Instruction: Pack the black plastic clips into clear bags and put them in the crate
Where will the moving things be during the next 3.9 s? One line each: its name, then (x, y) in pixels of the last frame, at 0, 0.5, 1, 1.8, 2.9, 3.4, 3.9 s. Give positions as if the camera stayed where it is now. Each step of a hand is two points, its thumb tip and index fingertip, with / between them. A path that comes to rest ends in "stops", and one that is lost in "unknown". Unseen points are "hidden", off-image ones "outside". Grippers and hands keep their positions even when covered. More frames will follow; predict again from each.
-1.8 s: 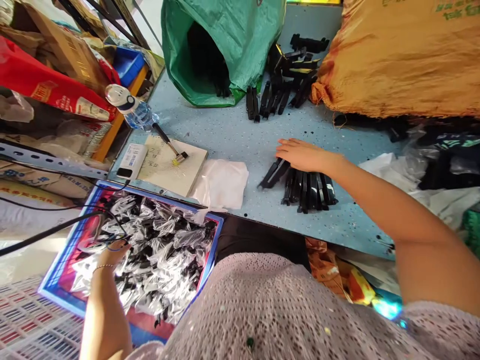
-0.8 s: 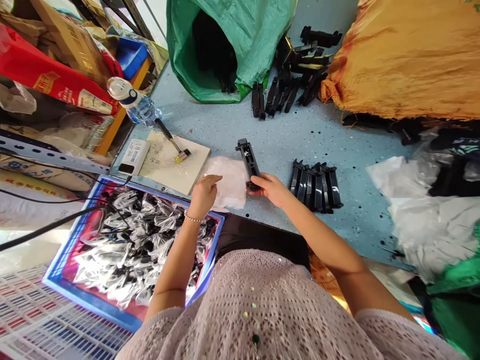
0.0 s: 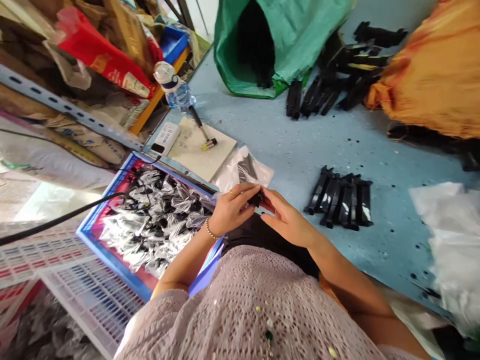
bundle of black plastic clips: (251, 182) (154, 189) hidden hidden hidden hidden hidden
bundle of black plastic clips: (321, 191) (321, 191) (321, 191) (276, 187) (221, 199) hidden hidden
clear plastic bag: (246, 174) (159, 191) hidden hidden hidden hidden hidden
clear plastic bag: hidden hidden (248, 177) (245, 176) (220, 193) hidden hidden
left hand: (253, 206)/(262, 188) (160, 193)/(159, 185) (234, 185)/(236, 185) (245, 181)/(253, 172) (225, 211)/(230, 199) (227, 221)/(225, 215) unknown
right hand: (261, 214)/(254, 187) (265, 206)/(260, 203) (343, 188)/(328, 182) (281, 195)/(275, 195) (250, 205)/(243, 196) (271, 202)/(268, 200) (342, 207)/(345, 212)

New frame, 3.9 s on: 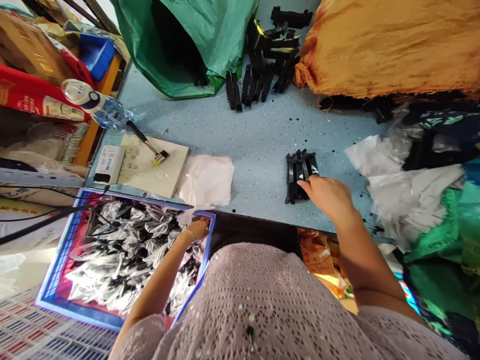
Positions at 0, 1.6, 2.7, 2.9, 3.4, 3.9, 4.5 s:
bundle of black plastic clips: (295, 177) (210, 186) hidden hidden hidden hidden hidden
bundle of black plastic clips: (311, 167) (311, 167) (311, 167) (307, 173) (302, 173) (290, 170) (235, 175)
right hand: (296, 183)/(301, 186) (222, 193)/(224, 183) (278, 182)/(277, 178) (310, 174)/(319, 170) (306, 180)/(311, 177) (294, 179)/(291, 174) (238, 186)/(230, 189)

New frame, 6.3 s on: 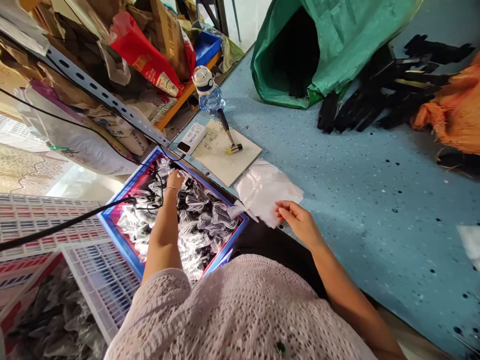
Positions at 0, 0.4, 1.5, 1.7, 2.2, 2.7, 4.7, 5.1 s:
pile of black plastic clips: (377, 92) (377, 92) (377, 92) (377, 92) (372, 106) (360, 122) (477, 150) (477, 150)
left hand: (182, 176)/(179, 170) (231, 184)/(228, 168) (252, 178)/(267, 164) (319, 145)/(325, 127) (391, 97)/(383, 90) (404, 75)/(397, 69) (365, 210)/(363, 192) (328, 221)/(318, 204)
right hand: (280, 208)/(275, 205) (257, 196)/(256, 181) (299, 183)/(297, 175) (341, 176)/(337, 168) (451, 37)/(452, 34) (419, 64)/(426, 56) (363, 237)/(353, 241) (368, 206)/(370, 205)

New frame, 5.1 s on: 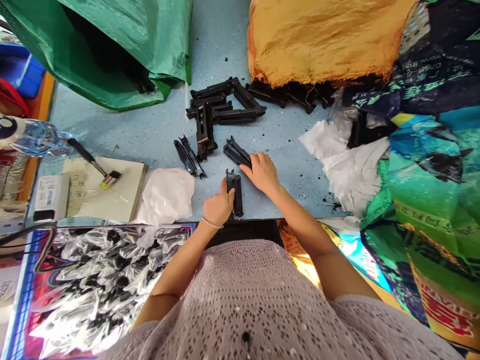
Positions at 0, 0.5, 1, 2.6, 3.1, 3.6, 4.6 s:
left hand: (230, 190)/(222, 181) (237, 178)/(237, 181) (216, 183)/(209, 166) (210, 185)/(199, 175) (199, 167)/(208, 155) (200, 175)/(199, 162) (184, 168)/(185, 156)
right hand: (243, 163)/(249, 160) (242, 165)/(242, 171) (225, 181)/(227, 186) (214, 141)/(221, 139) (221, 172)/(227, 190) (209, 197)/(221, 200) (193, 165)/(204, 172)

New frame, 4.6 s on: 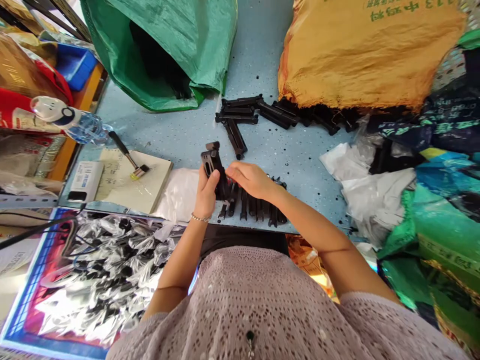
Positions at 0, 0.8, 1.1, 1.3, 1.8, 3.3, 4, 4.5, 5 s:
bundle of black plastic clips: (215, 170) (227, 194) (234, 196) (237, 224) (219, 179) (201, 195) (199, 191) (145, 261) hidden
clear plastic bag: hidden hidden hidden (189, 196) (186, 192) (173, 195) (186, 191) (146, 254) hidden
left hand: (215, 170)/(214, 159) (229, 185)/(224, 174) (232, 182)/(246, 192) (241, 204)/(253, 228) (193, 197)/(192, 201) (188, 216)/(187, 192) (204, 228)/(216, 204) (151, 259)/(158, 259) (157, 239)/(153, 236)
right hand: (224, 169)/(231, 177) (264, 205)/(261, 191) (281, 191)/(270, 176) (259, 217)/(240, 206) (225, 203)/(222, 195) (212, 194)/(202, 207) (208, 209)/(212, 194) (200, 230)/(198, 225) (220, 217)/(218, 213)

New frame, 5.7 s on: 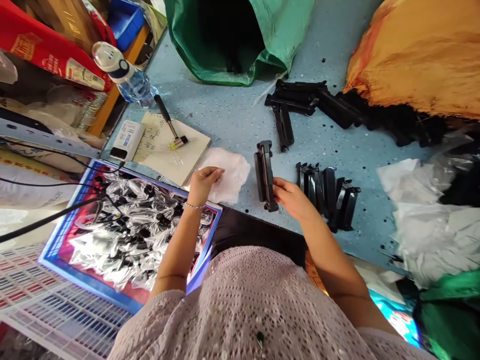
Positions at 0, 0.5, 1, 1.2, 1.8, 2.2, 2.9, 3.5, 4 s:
bundle of black plastic clips: (266, 176) (242, 186) (226, 183) (208, 220) hidden hidden hidden hidden hidden
clear plastic bag: (225, 174) (218, 174) (222, 179) (205, 215) hidden hidden hidden hidden hidden
bundle of black plastic clips: (309, 186) (309, 186) (309, 186) (309, 186) (309, 186) (309, 186) (276, 177) (244, 163) (234, 188)
left hand: (223, 171)/(222, 174) (208, 181)/(215, 161) (235, 219)/(252, 204) (221, 252)/(229, 241) (188, 240)/(182, 237) unknown
right hand: (266, 185)/(261, 184) (247, 193)/(242, 197) (236, 199)/(243, 196) (229, 227)/(228, 220) (239, 206)/(238, 203) (271, 200)/(269, 198) (280, 192)/(278, 185) (247, 178)/(242, 177) (243, 198)/(239, 200)

